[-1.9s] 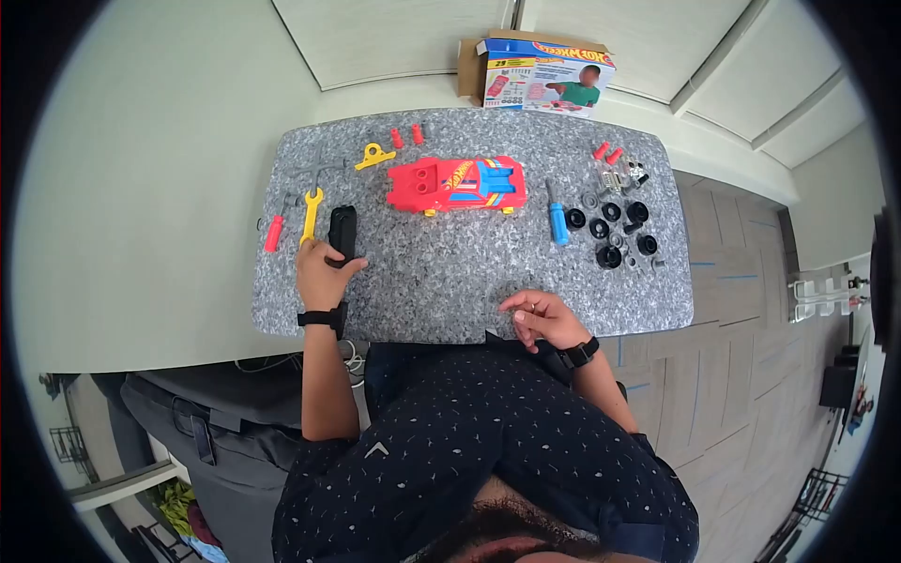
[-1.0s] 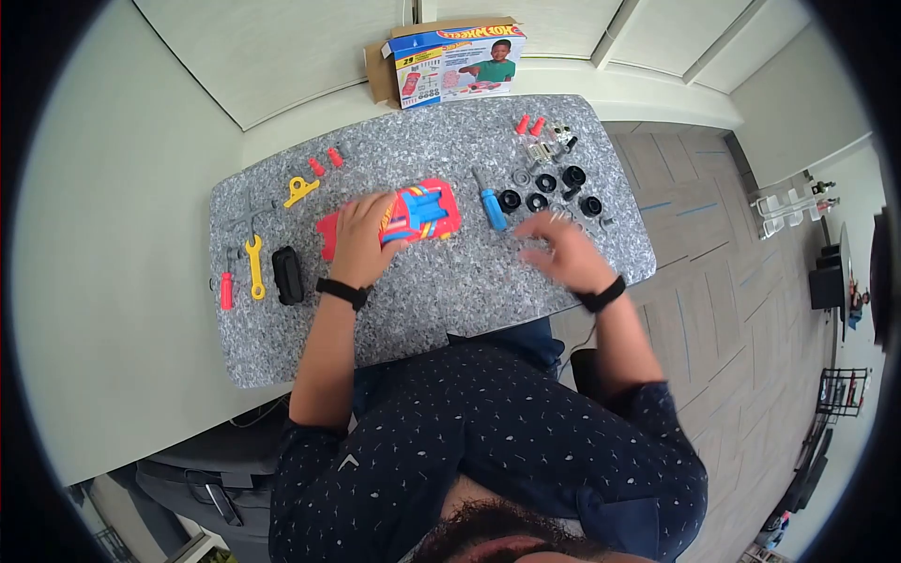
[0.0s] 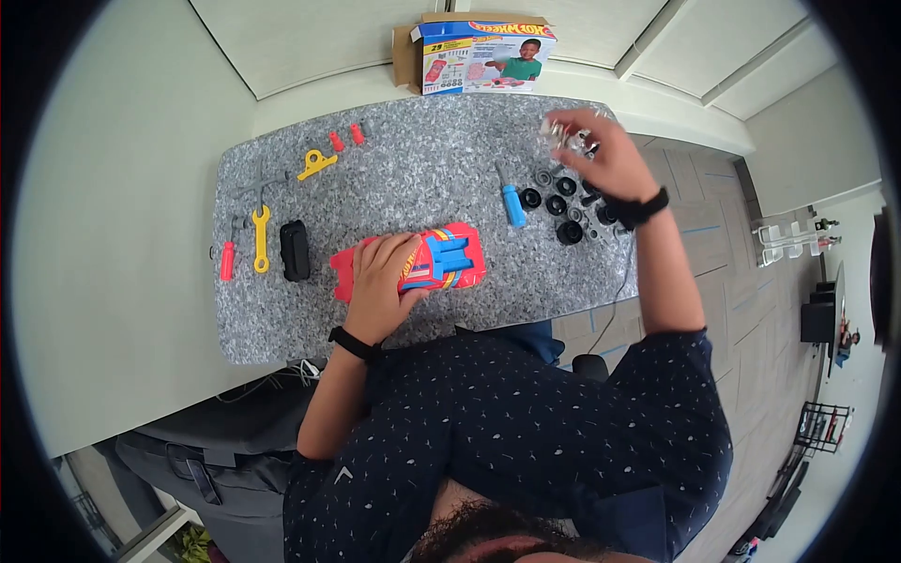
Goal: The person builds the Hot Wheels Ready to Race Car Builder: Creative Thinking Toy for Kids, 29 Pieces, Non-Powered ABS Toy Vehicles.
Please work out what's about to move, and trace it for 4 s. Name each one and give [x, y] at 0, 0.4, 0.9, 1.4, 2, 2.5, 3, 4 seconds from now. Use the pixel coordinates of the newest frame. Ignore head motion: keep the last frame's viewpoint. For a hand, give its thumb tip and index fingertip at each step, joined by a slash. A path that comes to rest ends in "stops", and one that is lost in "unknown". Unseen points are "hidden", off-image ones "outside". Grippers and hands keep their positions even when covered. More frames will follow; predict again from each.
red toy car body: [410, 263] [405, 265] [405, 264] [412, 259] [427, 254] [431, 256] [431, 258] [423, 248]
chrome toy engine: [560, 137] [447, 248] [448, 257] [468, 247] [468, 247] [468, 247] [475, 239] [457, 217]
large black toy wheel: [569, 232] [569, 232] [569, 232] [569, 232] [570, 232] [567, 234] [551, 233] [409, 283]
left hand: [426, 293]/[417, 239] [428, 294]/[416, 239] [428, 294]/[417, 239] [432, 289]/[423, 235] [438, 289]/[429, 224] [392, 310]/[386, 239] [388, 306]/[383, 247] [384, 282]/[389, 257]
right hand: [560, 157]/[549, 120] [439, 264]/[453, 245] [453, 263]/[453, 249] [483, 262]/[481, 234] [564, 245]/[578, 215] [561, 250]/[572, 221] [548, 257]/[556, 216] [419, 304]/[408, 268]

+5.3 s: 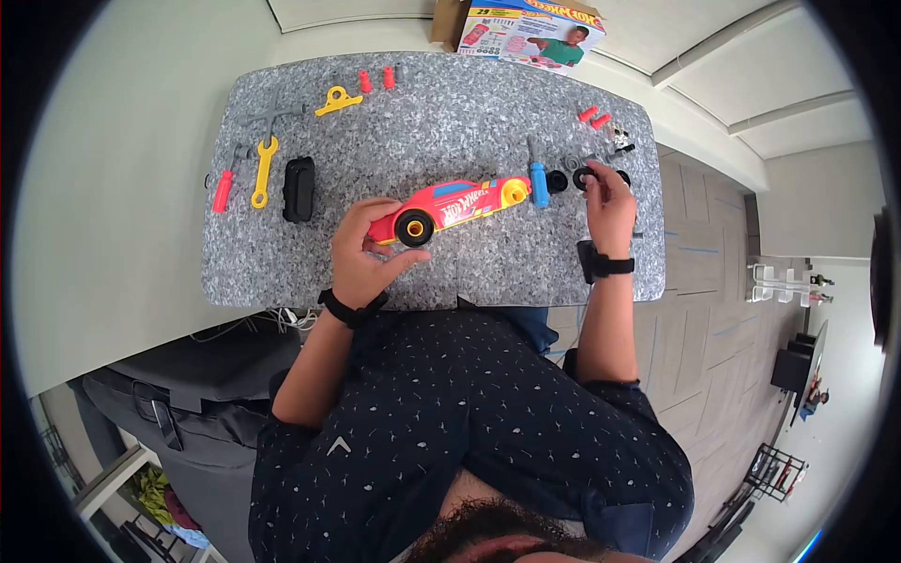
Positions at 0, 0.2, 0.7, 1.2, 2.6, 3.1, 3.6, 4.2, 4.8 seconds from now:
red toy car body: [448, 207] [446, 209] [445, 212] [444, 213] [445, 210] [449, 215] [453, 219] [431, 208] [412, 197]
large black toy wheel: [414, 227] [416, 228] [412, 236] [415, 235] [406, 230] [414, 239] [421, 250] [395, 236] [391, 237]
black wheel rim: [581, 179] [489, 207] [415, 235] [418, 236] [404, 231] [414, 240] [423, 250] [398, 236] [397, 236]
black toy screw: [613, 196] [613, 196] [613, 196] [613, 196] [610, 198] [541, 203] [424, 252] [401, 238] [400, 240]
blue toy screwdriver: [538, 180] [538, 180] [538, 180] [538, 180] [538, 180] [538, 180] [538, 180] [527, 181] [488, 244]
left hand: [424, 254]/[399, 205] [425, 254]/[401, 207] [419, 259]/[400, 212] [417, 256]/[401, 211] [416, 261]/[389, 209] [423, 260]/[397, 215] [407, 256]/[403, 222] [384, 247]/[376, 211] [366, 244]/[367, 209]
right hand: [589, 180]/[588, 167] [489, 209]/[489, 180] [419, 242]/[407, 218] [418, 255]/[408, 226] [603, 208]/[616, 193] [545, 207]/[539, 185] [449, 237]/[454, 230] [533, 197]/[543, 186] [514, 261]/[511, 247]

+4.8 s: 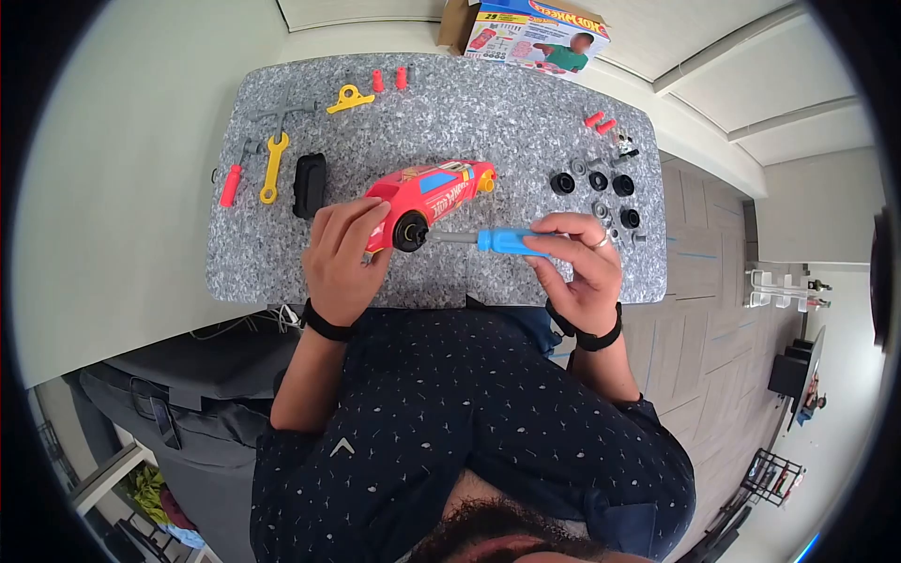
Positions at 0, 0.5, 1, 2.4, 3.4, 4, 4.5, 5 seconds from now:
red toy car body: [428, 194] [429, 204] [431, 210] [453, 224] [442, 224] [447, 220] stops
chrome toy engine: [453, 166] [454, 172] [459, 177] [489, 200] hidden hidden hidden hidden
large black toy wheel: [410, 232] [431, 247] [441, 255] [421, 249] hidden [403, 228] stops
black wheel rim: [412, 232] [433, 247] [444, 255] [422, 252] hidden [403, 228] stops
black toy screw: [418, 235] [442, 250] [452, 259] [430, 253] hidden [414, 226] stops
blue toy screwdriver: [504, 241] [512, 273] [514, 284] [534, 264] [533, 239] [559, 189] [550, 243] [585, 220]
small black toy wheel: [563, 183] [563, 183] [563, 183] [563, 183] [563, 183] [557, 180] [514, 230] [513, 235]
left hand: [381, 240]/[385, 204] [391, 254]/[408, 221] [402, 257]/[421, 232] [393, 251]/[400, 220] [497, 259]/[503, 206] [501, 243]/[506, 208] [495, 241]/[506, 208] [514, 262]/[509, 211]
right hand: [529, 258]/[527, 243] [509, 282]/[523, 241] [504, 287]/[520, 242] [519, 270]/[532, 250] [500, 244]/[516, 212] [555, 195]/[551, 169] [510, 256]/[521, 223] [555, 212]/[570, 188]

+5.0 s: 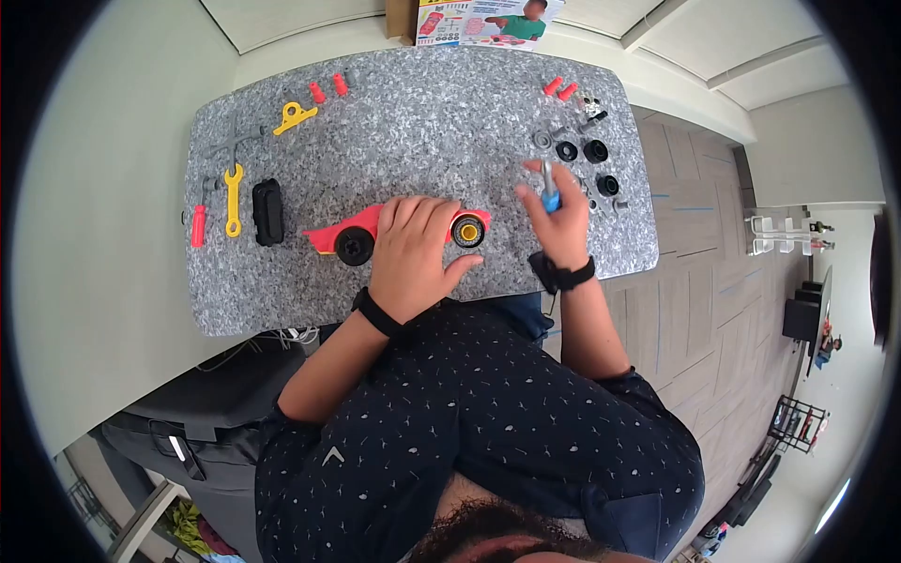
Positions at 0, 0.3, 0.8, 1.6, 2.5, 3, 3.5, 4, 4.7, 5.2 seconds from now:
blue toy screwdriver: [550, 198] [546, 150] [544, 174] [545, 188] [497, 242] [498, 231] [587, 205] [625, 210] [603, 135] [515, 232]
gray wheel rim: [542, 139] [537, 153] [528, 173] [511, 190] [468, 234] stops
gray toy screw: [584, 128] [584, 128] [584, 128] [584, 128] [584, 128] [584, 128] [584, 128] [584, 128] [587, 130] [474, 232]
left hand: [475, 257]/[459, 206] [474, 258]/[459, 207] [462, 253]/[457, 204] [468, 253]/[457, 206] [464, 254]/[459, 208] [459, 249]/[461, 207] [470, 252]/[459, 205] [484, 253]/[460, 207] [480, 258]/[457, 208] [475, 252]/[459, 209]
right hand: [517, 196]/[530, 167] [539, 157]/[541, 133] [526, 189]/[528, 165] [512, 186]/[510, 174] [461, 256]/[466, 225] [449, 249]/[472, 217] [568, 189]/[576, 191] [607, 189]/[609, 188] [588, 131]/[600, 113] [476, 227]/[466, 221]

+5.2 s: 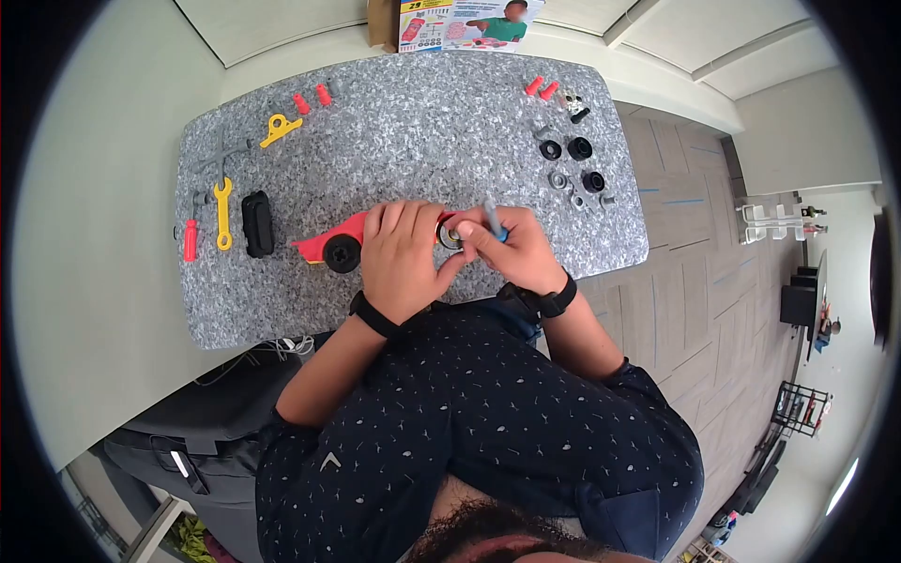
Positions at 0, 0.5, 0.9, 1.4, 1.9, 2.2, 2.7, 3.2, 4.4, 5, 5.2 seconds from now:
red toy car body: [386, 234] [382, 235] [385, 238] [387, 238] [387, 238] [387, 237] [388, 239] [386, 237] [439, 199] [437, 224] [438, 225]
blue toy screwdriver: [500, 232] [524, 221] [519, 235] [481, 215] [479, 212] [477, 214] [484, 215] [467, 208] [545, 215] [527, 216] [585, 192]
left hand: [461, 254]/[443, 212] [469, 258]/[442, 210] [471, 237]/[479, 213] [461, 231]/[462, 215] [458, 233]/[463, 199] [453, 233]/[461, 191] [455, 233]/[461, 184] [464, 249]/[462, 204] [376, 229]/[349, 184] [389, 256]/[386, 217] [388, 256]/[387, 218]
right hand: [461, 229]/[450, 224] [504, 213]/[503, 179] [506, 245]/[496, 210] [492, 225]/[486, 197] [476, 227]/[473, 192] [470, 228]/[470, 190] [458, 232]/[466, 192] [458, 225]/[457, 187] [506, 222]/[516, 186] [499, 226]/[501, 194] [561, 196]/[575, 170]

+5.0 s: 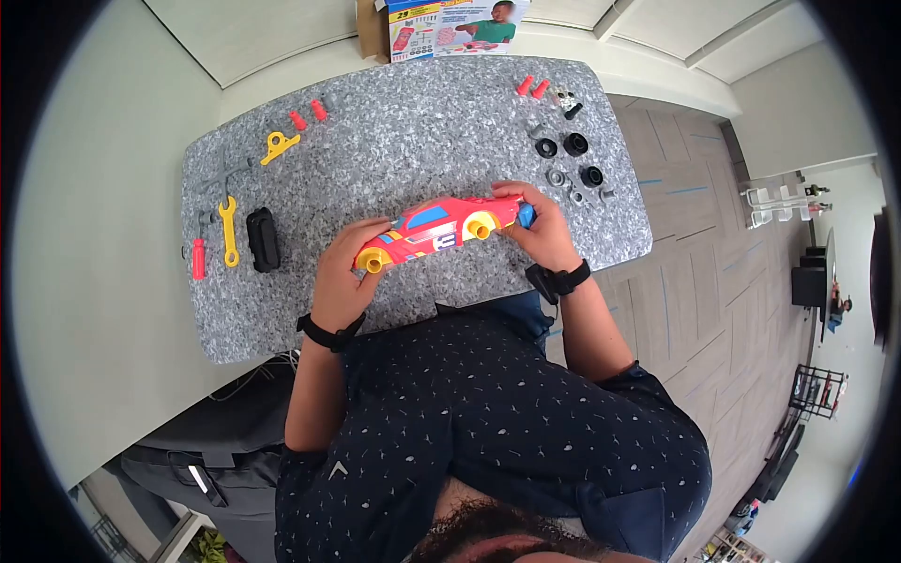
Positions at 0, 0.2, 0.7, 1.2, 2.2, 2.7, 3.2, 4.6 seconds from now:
red toy car body: [436, 229] [437, 230] [454, 233] [453, 222] [452, 229] [446, 225] [443, 217] [447, 225]
blue toy screwdriver: [525, 215] [582, 188] [592, 170] [457, 263] [591, 195] [564, 179] [462, 241] [596, 210]
small black toy wheel: [591, 176] [590, 174] [587, 171] [386, 263] [382, 266] [365, 264] [361, 267] [374, 265]
gray wheel rim: [556, 177] [556, 177] [556, 177] [556, 177] [556, 177] [554, 178] [420, 253] [392, 263]
left hand: [391, 263]/[386, 225] [391, 263]/[387, 226] [398, 262]/[407, 227] [404, 263]/[404, 228] [406, 264]/[401, 231] [409, 273]/[398, 221] [409, 273]/[399, 222] [397, 266]/[401, 226]
right hand: [498, 227]/[498, 195] [559, 193]/[571, 166] [589, 182]/[590, 159] [429, 286]/[411, 251] [568, 198]/[581, 175] [551, 181]/[556, 166] [428, 253]/[426, 235] [575, 203]/[585, 184]

